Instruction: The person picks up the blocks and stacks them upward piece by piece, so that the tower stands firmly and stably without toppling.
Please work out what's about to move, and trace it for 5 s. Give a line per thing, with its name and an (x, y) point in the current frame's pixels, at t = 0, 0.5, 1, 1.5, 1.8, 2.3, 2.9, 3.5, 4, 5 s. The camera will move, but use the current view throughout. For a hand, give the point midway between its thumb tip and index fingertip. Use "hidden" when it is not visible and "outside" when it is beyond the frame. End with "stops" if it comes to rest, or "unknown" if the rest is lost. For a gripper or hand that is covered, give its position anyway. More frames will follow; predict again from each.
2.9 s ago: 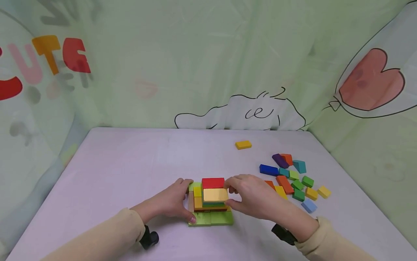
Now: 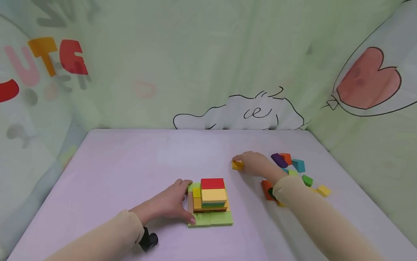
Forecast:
amber rectangular block: (238, 165) (240, 180) (241, 180) (219, 173) (213, 179) stops
red-orange rectangular block: (267, 189) (267, 189) (267, 189) (267, 189) (267, 189) (267, 189) (267, 189) (267, 189) (268, 191) (251, 200)
right hand: (246, 166) (253, 183) (257, 184) (237, 178) (232, 183) (231, 184) (231, 185) (239, 169) (275, 189) (267, 201)

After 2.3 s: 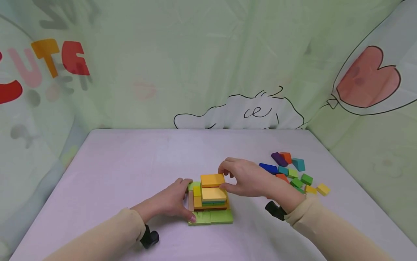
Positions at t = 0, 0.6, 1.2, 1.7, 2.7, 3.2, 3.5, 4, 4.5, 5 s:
red-orange rectangular block: (269, 193) (269, 193) (269, 193) (268, 189) (251, 198) (246, 175) (218, 190) (215, 191) stops
right hand: (231, 183) (231, 183) (239, 168) (274, 188) (267, 200) (262, 183) (238, 191) (234, 193) (234, 193) (228, 186)

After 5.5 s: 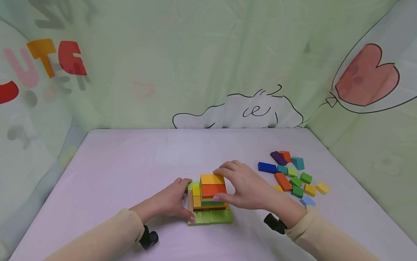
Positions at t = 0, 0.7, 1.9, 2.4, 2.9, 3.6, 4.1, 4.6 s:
yellow rectangular block: (278, 188) (278, 188) (262, 202) (257, 185) (216, 173) (213, 176) stops
right hand: (223, 185) (260, 167) (276, 206) (273, 190) (235, 178) (232, 179) stops

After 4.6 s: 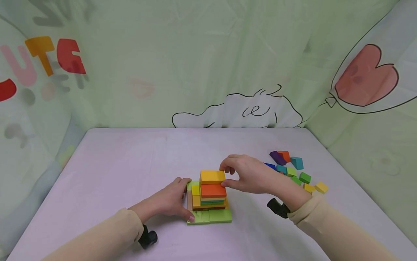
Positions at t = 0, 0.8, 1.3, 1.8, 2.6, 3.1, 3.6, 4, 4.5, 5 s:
coral orange rectangular block: (281, 184) (281, 184) (279, 181) (259, 196) (236, 182) (214, 189) stops
right hand: (231, 180) (267, 167) (291, 191) (274, 199) (256, 187) (235, 191) (234, 191) (230, 184) (223, 182) (237, 166)

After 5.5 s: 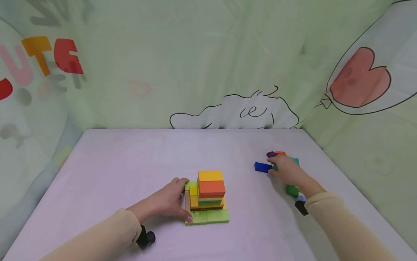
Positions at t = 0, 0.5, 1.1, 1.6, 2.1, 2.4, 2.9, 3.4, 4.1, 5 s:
dark blue rectangular block: (263, 167) (256, 175) stops
small green block: (291, 181) (291, 181) (291, 181) (283, 181) (280, 181) (280, 181) (280, 181) (239, 165) (206, 173) (205, 174)
left hand: (202, 199) (202, 199) (202, 199) (202, 198) (207, 183) (217, 182) stops
right hand: (277, 165) (271, 178) unknown

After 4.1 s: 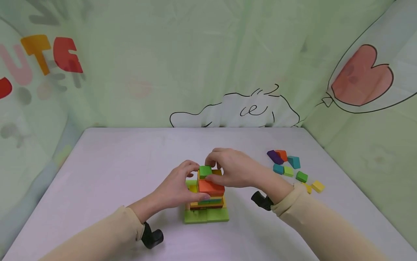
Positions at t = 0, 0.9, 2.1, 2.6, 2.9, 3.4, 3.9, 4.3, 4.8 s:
small teal block: (278, 169) hidden (276, 184) (247, 167) (220, 171) stops
right hand: (217, 176) (237, 156) (288, 186) (260, 173) (234, 176) (230, 176) (230, 176) (231, 173) (289, 184)

